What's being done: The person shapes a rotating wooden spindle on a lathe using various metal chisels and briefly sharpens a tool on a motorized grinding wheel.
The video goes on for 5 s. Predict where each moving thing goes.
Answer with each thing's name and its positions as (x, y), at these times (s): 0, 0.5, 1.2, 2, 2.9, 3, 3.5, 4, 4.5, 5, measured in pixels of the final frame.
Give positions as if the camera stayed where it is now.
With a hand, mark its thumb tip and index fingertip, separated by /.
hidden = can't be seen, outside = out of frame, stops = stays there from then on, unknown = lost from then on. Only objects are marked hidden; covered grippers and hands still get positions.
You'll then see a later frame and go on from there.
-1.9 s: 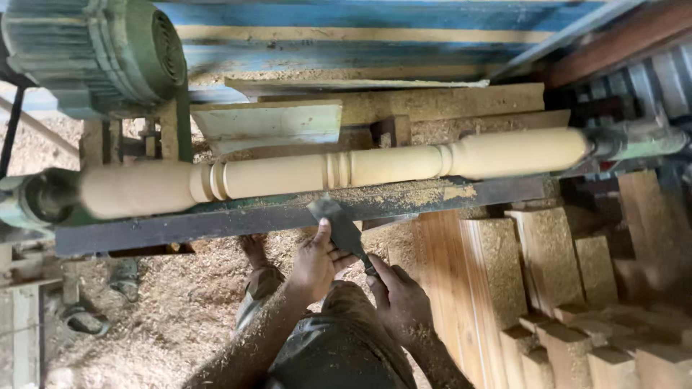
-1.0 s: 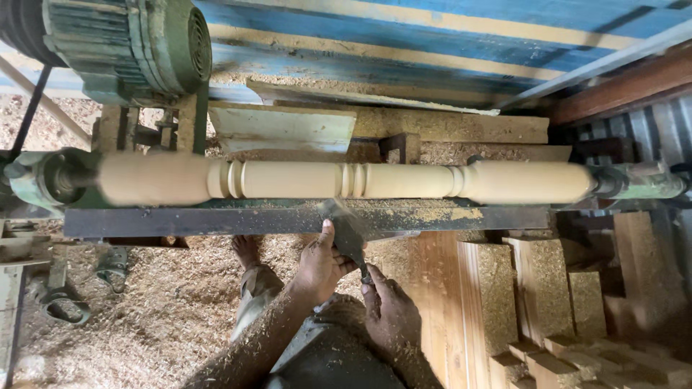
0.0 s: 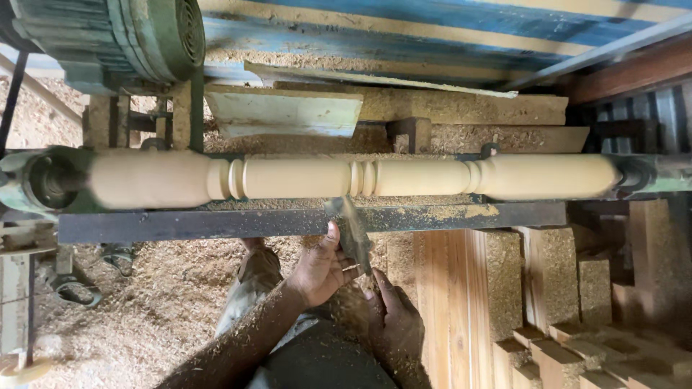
right hand: (374, 293)/(377, 268) (391, 291)/(386, 258) (375, 287)/(380, 260) (365, 293)/(374, 275) (370, 288)/(380, 269) (372, 288)/(382, 271) (375, 280)/(383, 267) (383, 275)/(394, 261) (378, 279)/(386, 263) (368, 289)/(380, 272)

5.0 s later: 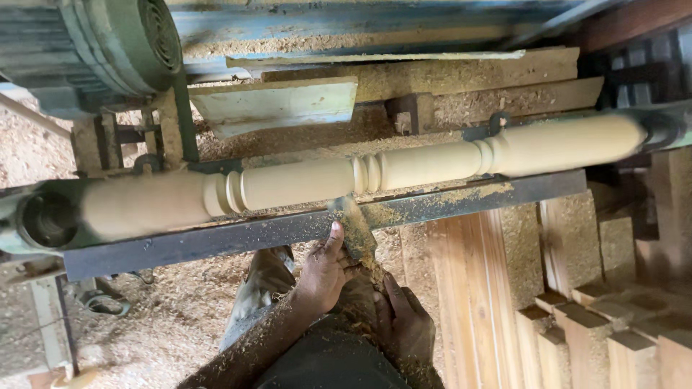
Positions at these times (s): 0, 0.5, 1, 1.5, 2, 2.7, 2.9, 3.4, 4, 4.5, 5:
wide flat metal chisel: (362, 244) (360, 249) (374, 245) (378, 242) (374, 245) (372, 247) (369, 246) (372, 250) (366, 247) (362, 248) (353, 243)
left hand: (335, 226)/(357, 231) (337, 227)/(354, 235) (352, 222)/(352, 231) (356, 229)/(353, 226) (353, 229)/(353, 230) (356, 227)/(352, 234) (355, 227)/(322, 239) (357, 228)/(355, 239) (349, 240)/(347, 237) (346, 239)/(340, 255) (349, 265)/(348, 234)
right hand: (378, 294)/(389, 274) (377, 307)/(383, 283) (386, 302)/(393, 277) (398, 293)/(405, 268) (386, 296)/(396, 276) (366, 299)/(381, 282) (360, 301)/(376, 286) (365, 300)/(380, 281) (349, 302)/(366, 284) (339, 300)/(356, 281) (313, 293)/(339, 271)

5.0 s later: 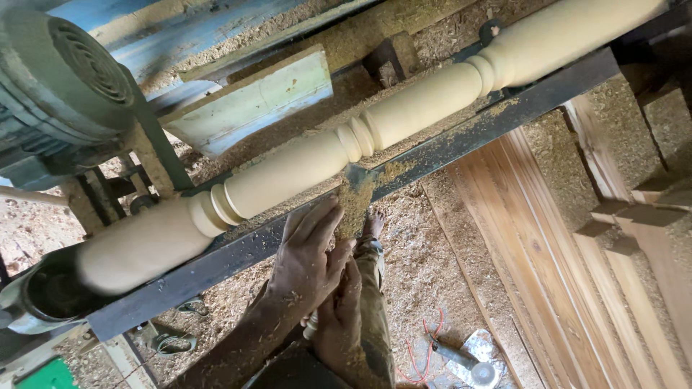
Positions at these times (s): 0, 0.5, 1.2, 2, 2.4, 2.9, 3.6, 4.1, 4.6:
wide flat metal chisel: (349, 217) (349, 216) (355, 213) (368, 214) (371, 211) (375, 207) (367, 210) stops
left hand: (348, 242)/(337, 209) (348, 241)/(338, 206) (352, 243)/(340, 208) (365, 246)/(352, 212) (369, 243)/(356, 205) (373, 244)/(356, 204) (366, 241)/(351, 205) (363, 240)/(349, 206) (367, 240)/(354, 202)
right hand: (322, 280)/(345, 251) (310, 289)/(338, 256) (346, 279)/(357, 253) (368, 280)/(375, 251) (371, 272)/(375, 246) (385, 269)/(390, 244) (360, 273)/(368, 248) (337, 275)/(345, 251) (351, 271)/(354, 248)

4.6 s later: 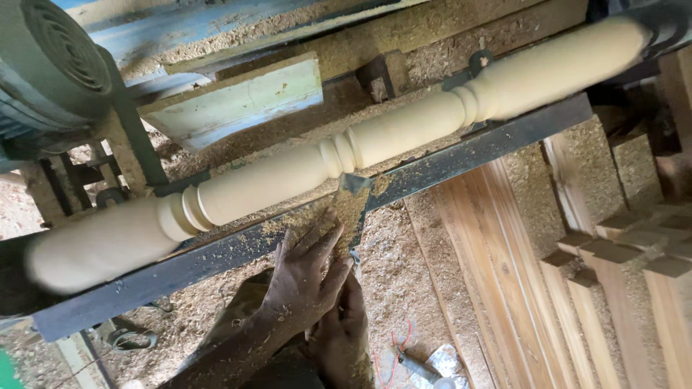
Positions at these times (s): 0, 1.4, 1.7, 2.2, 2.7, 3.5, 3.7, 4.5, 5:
wide flat metal chisel: (346, 227) (368, 218) (367, 218) (362, 220) (359, 220) (365, 217) (366, 217) (358, 219) (350, 220)
left hand: (346, 260)/(337, 219) (364, 258)/(352, 212) (361, 258)/(351, 211) (362, 259)/(351, 212) (358, 257)/(352, 220) (364, 259)/(353, 214) (367, 266)/(353, 218) (358, 264)/(343, 218) (351, 261)/(338, 214)
right hand: (327, 288)/(332, 264) (372, 277)/(380, 251) (364, 284)/(377, 256) (347, 281)/(355, 258) (343, 284)/(352, 260) (367, 280)/(371, 254) (371, 275)/(370, 257) (358, 283)/(363, 257) (337, 282)/(337, 265)

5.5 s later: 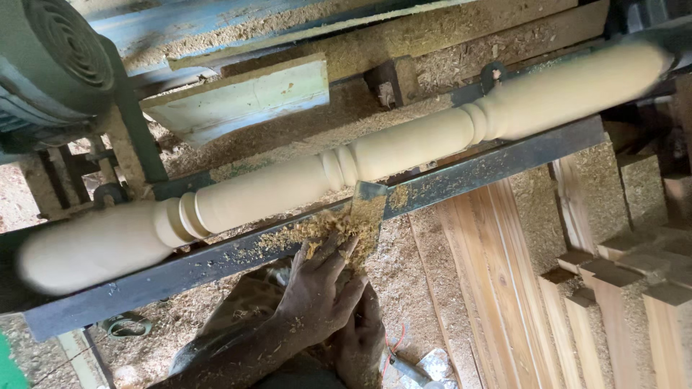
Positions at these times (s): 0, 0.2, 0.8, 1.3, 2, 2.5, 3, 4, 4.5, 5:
wide flat metal chisel: (362, 233) (362, 233) (370, 232) (391, 230) (370, 225) (362, 228) (370, 227) (383, 209) (384, 206) (379, 216)
left hand: (361, 280)/(351, 232) (362, 282)/(351, 237) (369, 282)/(357, 232) (380, 267)/(372, 243) (338, 216)/(361, 222) (334, 216)/(354, 221) (339, 216)/(359, 228) (348, 215)/(371, 223) (350, 212)/(375, 223) (345, 213)/(362, 231)
right hand: (349, 299)/(353, 276) (351, 297)/(357, 276) (368, 296)/(377, 270) (412, 289)/(414, 264) (403, 269)/(403, 244) (380, 277)/(384, 249) (393, 278)/(401, 255) (429, 242)/(417, 218) (432, 234)/(426, 212) (416, 258)/(416, 232)

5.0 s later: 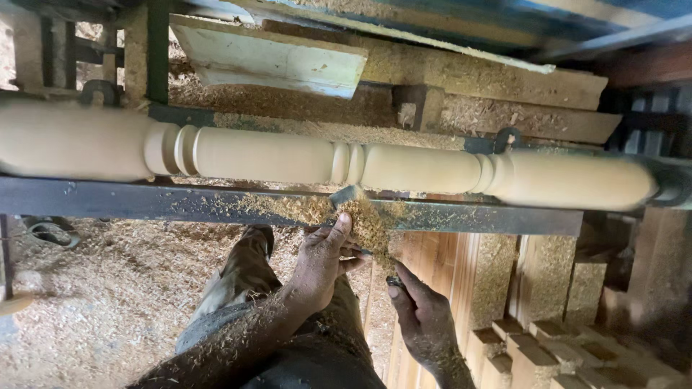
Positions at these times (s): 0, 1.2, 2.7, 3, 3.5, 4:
wide flat metal chisel: (373, 234) (359, 246) (368, 233) (368, 231) (363, 233) (359, 240)
left hand: (343, 219)/(350, 242) (340, 220)/(335, 245) (339, 221)/(345, 245) (338, 221)/(345, 242) (332, 221)/(341, 242) (330, 218)/(332, 244)
right hand: (392, 287)/(400, 263) (353, 302)/(370, 282) (391, 284)/(395, 258) (395, 280)/(396, 250) (386, 287)/(392, 261) (365, 296)/(378, 272)

